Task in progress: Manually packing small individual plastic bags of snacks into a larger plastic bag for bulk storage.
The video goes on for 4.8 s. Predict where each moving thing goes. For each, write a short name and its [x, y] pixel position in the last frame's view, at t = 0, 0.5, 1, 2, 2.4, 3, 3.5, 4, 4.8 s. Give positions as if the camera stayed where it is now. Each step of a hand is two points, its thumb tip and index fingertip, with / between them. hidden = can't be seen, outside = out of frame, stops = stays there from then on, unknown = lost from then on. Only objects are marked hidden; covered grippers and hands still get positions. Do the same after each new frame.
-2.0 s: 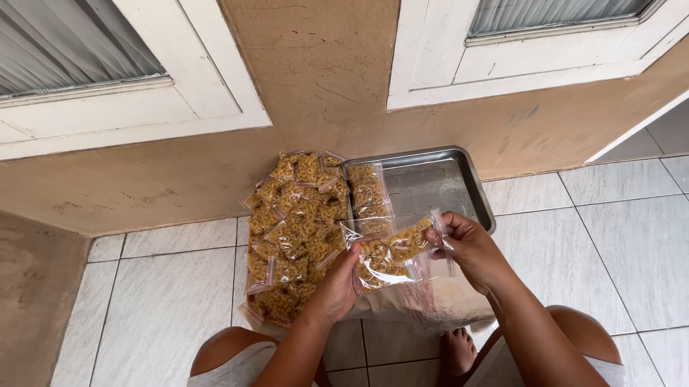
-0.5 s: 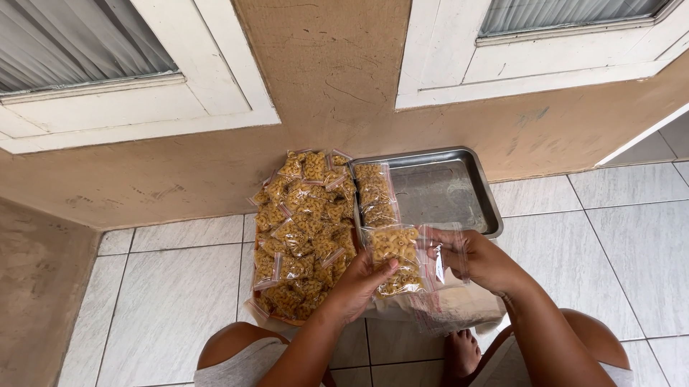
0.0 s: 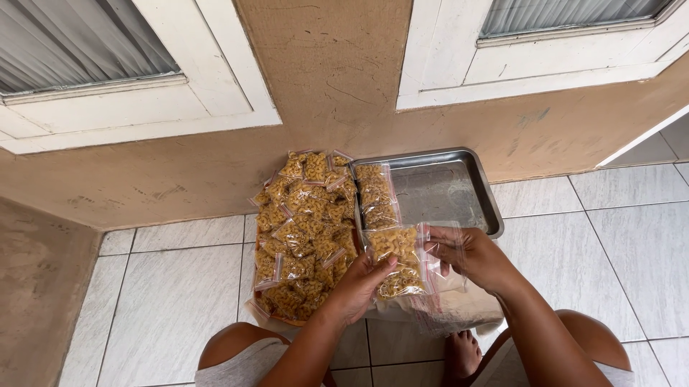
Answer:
left hand: [390, 263]/[375, 251] [393, 269]/[394, 262] [389, 261]/[391, 269] [389, 261]/[391, 263] [388, 260]/[396, 256] [387, 259]/[389, 273] [371, 249]/[381, 245] [380, 252]/[388, 248] [384, 260]/[387, 248]
right hand: [431, 251]/[423, 237] [435, 258]/[418, 236] [426, 248]/[422, 237] [425, 259]/[416, 240] [424, 260]/[415, 242] [424, 258]/[414, 242] [428, 255]/[426, 246] [420, 252]/[421, 252] [424, 247]/[422, 253]

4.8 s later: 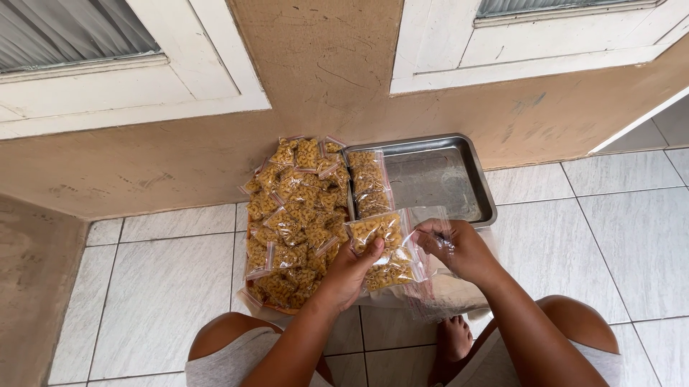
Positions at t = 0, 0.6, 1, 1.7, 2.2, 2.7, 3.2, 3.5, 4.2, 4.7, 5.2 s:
clear plastic bag of snack packets: [390, 247] [388, 248] [385, 245] [369, 226] [396, 233] [396, 239] [394, 240] [392, 236] [389, 240] stops
left hand: [377, 249]/[380, 237] [382, 250]/[382, 234] [380, 248]/[378, 232] [354, 235]/[351, 223] [388, 255]/[378, 232] [383, 251]/[379, 244] [391, 257]/[381, 227] [387, 260]/[380, 241] [351, 223]/[376, 232] [345, 226]/[352, 209] [349, 231]/[359, 217]
right hand: [417, 236]/[415, 242] [417, 237]/[411, 237] [415, 231]/[412, 230] [388, 246]/[390, 232] [420, 235]/[413, 225] [406, 244]/[406, 228] [407, 245]/[404, 230] [406, 250]/[404, 228] [425, 220]/[416, 223] [425, 218]/[419, 216] [428, 219]/[423, 212]

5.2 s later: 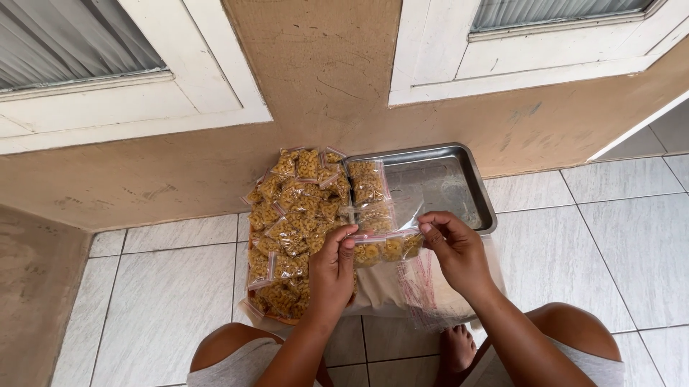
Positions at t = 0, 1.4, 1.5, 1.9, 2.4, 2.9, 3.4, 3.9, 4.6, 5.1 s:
clear plastic bag of snack packets: [385, 243] [391, 246] [393, 246] [400, 248] [396, 262] [385, 248] [376, 225] [391, 236] stops
left hand: [348, 238]/[359, 224] [363, 249]/[359, 241] [363, 247]/[359, 242] [371, 253]/[362, 222] [379, 274]/[373, 236] [381, 245]/[385, 252] [357, 233]/[355, 221] [360, 249]/[363, 246] [372, 258]/[369, 250] [381, 262]/[373, 245]
right hand: [426, 225]/[421, 218] [423, 236]/[422, 233] [423, 237]/[422, 235] [432, 235]/[428, 233] [421, 246]/[414, 248] [418, 230]/[429, 198] [400, 251]/[400, 234] [421, 251]/[426, 242] [412, 245]/[413, 245] [407, 250]/[413, 242]

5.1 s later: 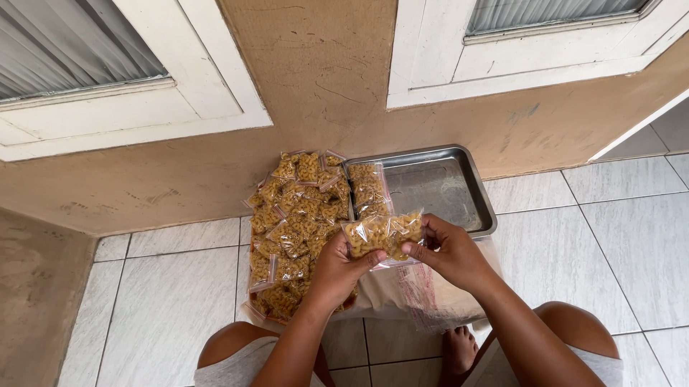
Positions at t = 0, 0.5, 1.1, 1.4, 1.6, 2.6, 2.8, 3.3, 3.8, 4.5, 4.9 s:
left hand: [379, 261]/[371, 245] [378, 261]/[370, 241] [366, 244]/[366, 259] [367, 240]/[365, 263] [362, 241]/[363, 263] [370, 258]/[365, 248] [372, 252]/[369, 244] [367, 254]/[366, 250] [366, 253]/[366, 250] [366, 255]/[366, 244] [368, 255]/[367, 237]
right hand: [405, 249]/[410, 241] [403, 259]/[404, 238] [408, 241]/[409, 251] [410, 243]/[414, 251] [412, 242]/[413, 250] [408, 244]/[409, 249] stops

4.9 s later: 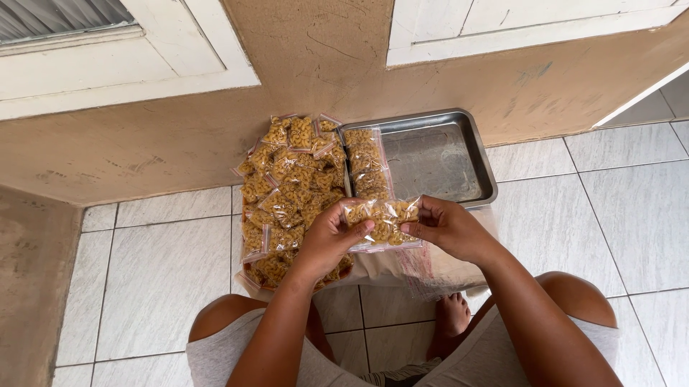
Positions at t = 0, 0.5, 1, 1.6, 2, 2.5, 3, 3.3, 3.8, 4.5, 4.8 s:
clear plastic bag of snack packets: [382, 223] [388, 216] [383, 204] [376, 190] [387, 207] [383, 194] [388, 201] [387, 200] [382, 212] [383, 182] [372, 189]
left hand: [366, 228]/[364, 209] [367, 235]/[364, 215] [377, 229]/[372, 209] [358, 203]/[351, 186] [378, 227]/[368, 199] [371, 220]/[360, 198] [383, 221]/[372, 205] [385, 223]/[368, 201] [380, 221]/[365, 210] [358, 207]/[350, 192] [367, 222]/[353, 203]
right hand: [406, 230]/[404, 224] [420, 224]/[414, 210] [409, 219]/[407, 203] [405, 211]/[405, 194] [421, 206]/[418, 178] [421, 196]/[425, 168] [425, 188]/[421, 174] [401, 205]/[406, 182] [392, 214]/[396, 193] [393, 179]/[400, 162] [374, 186]/[382, 171]

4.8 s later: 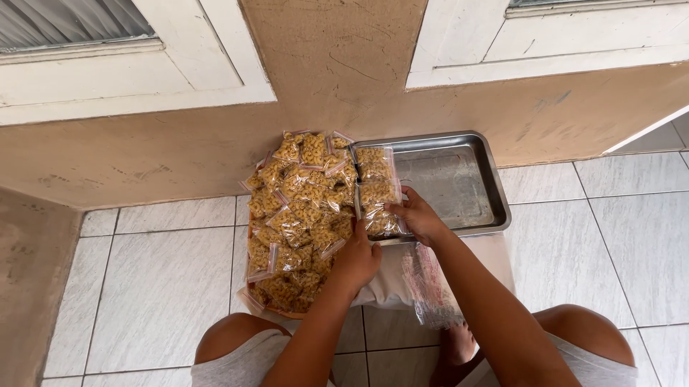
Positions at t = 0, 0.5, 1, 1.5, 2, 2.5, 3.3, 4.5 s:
left hand: [376, 244]/[362, 223] [376, 253]/[369, 236] [378, 253]/[370, 236] [377, 251]/[371, 233] [378, 253]/[371, 237] [380, 249]/[374, 244] [377, 249]/[370, 240] [355, 248]/[347, 226]
right hand: [384, 206]/[392, 190] [386, 212]/[395, 191] [394, 210]/[405, 191] [403, 216]/[402, 201] [372, 220]/[367, 203] [372, 221]/[371, 200] [406, 221]/[406, 208] [455, 267]/[455, 250]

